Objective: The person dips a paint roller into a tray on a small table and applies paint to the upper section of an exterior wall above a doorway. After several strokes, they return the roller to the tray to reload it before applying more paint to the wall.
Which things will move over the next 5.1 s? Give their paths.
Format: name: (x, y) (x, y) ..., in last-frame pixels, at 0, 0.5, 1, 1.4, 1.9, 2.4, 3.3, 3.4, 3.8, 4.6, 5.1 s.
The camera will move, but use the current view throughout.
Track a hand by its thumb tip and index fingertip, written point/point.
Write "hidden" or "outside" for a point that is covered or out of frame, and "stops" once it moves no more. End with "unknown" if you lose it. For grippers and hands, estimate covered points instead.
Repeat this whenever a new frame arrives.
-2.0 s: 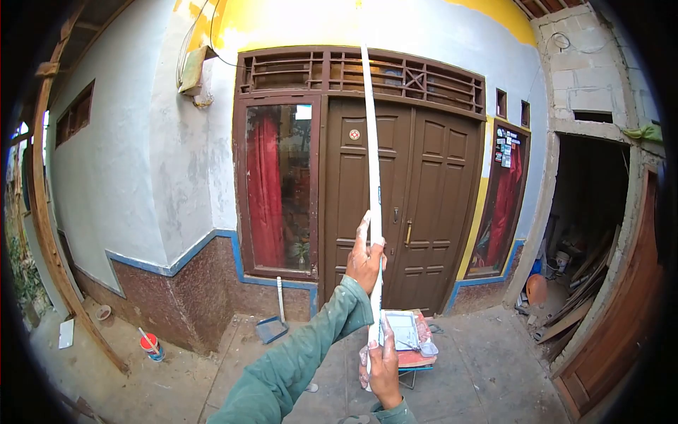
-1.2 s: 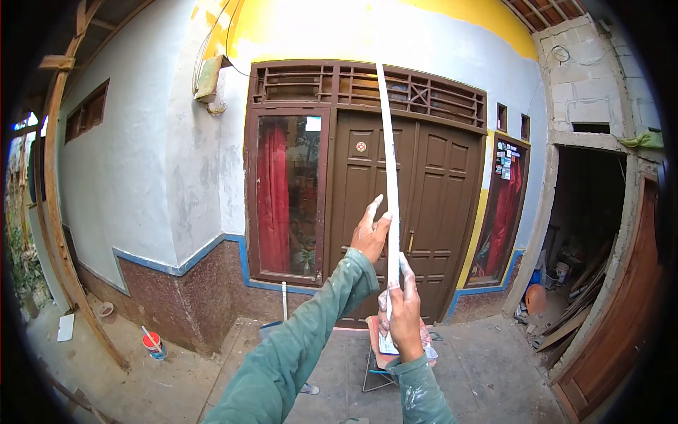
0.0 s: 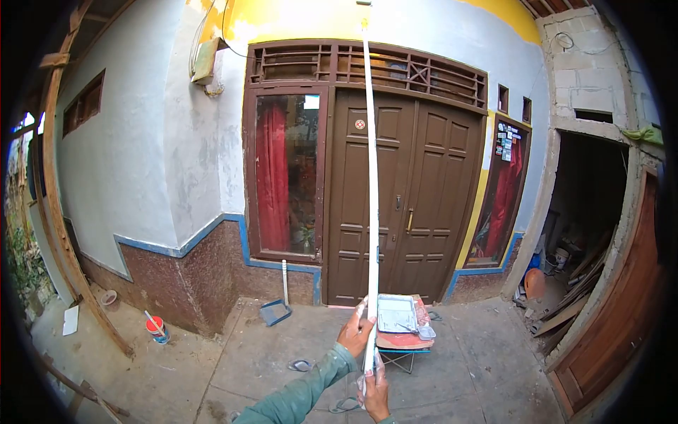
paint roller on a long white pole: (374, 204) (374, 220) (385, 186) (390, 149) (383, 155) (373, 198) (368, 223) (368, 223) (370, 221) (373, 218) (373, 231)
left hand: (373, 320)/(365, 301) (372, 354)/(364, 335) (389, 291)/(377, 263) (395, 236)/(383, 208) (388, 231)/(378, 210) (374, 302)/(367, 285) (364, 353)/(373, 352) (363, 357)/(372, 357) (365, 352)/(375, 354) (370, 346)/(379, 348) unknown
right hand: (368, 372)/(375, 355) (365, 402)/(372, 391) (387, 342)/(393, 324) (402, 277)/(404, 259) (388, 291)/(393, 272) (369, 356)/(373, 342) (360, 391)/(357, 392) (359, 390)/(356, 391) (362, 379)/(357, 383) (356, 397)/(360, 390) (358, 414)/(359, 411)

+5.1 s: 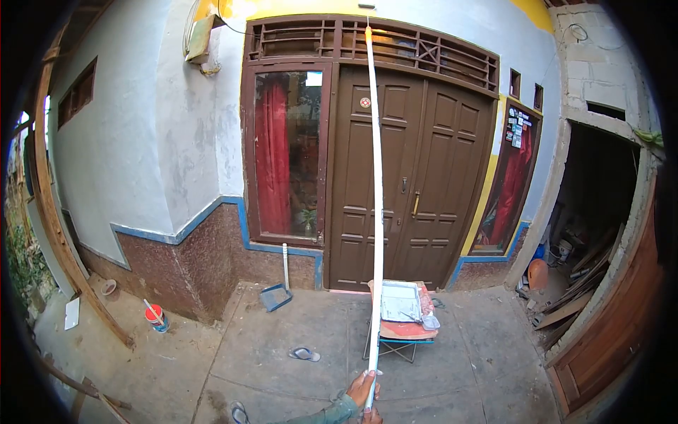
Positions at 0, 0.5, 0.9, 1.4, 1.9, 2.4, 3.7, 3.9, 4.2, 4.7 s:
paint roller on a long white pole: (379, 217) (380, 217) (378, 216) (373, 219) (371, 215) (374, 182) (385, 120) (390, 125) (392, 137) (387, 158)
right hand: (360, 413)/(361, 409) (362, 414)/(366, 408) (360, 416)/(364, 412) (365, 407)/(367, 404) (380, 360)/(384, 353) (370, 270)/(378, 256) (386, 112)/(388, 99) (389, 114)/(390, 101) (391, 129)/(393, 117) (389, 162)/(392, 148)

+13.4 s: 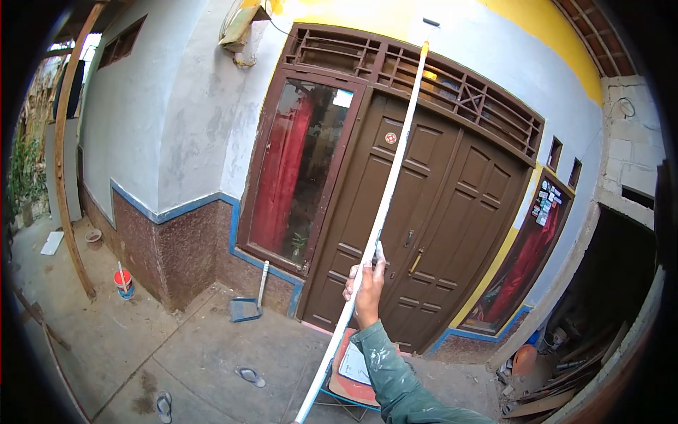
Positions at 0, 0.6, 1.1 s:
paint roller on a long white pole: (381, 214) (392, 200) (408, 169)
left hand: (294, 419)/outside (325, 374)/(331, 381) (347, 342)/(350, 342)
right hand: (367, 263)/(376, 249) (376, 257)/(388, 238) (405, 181)/(412, 165)

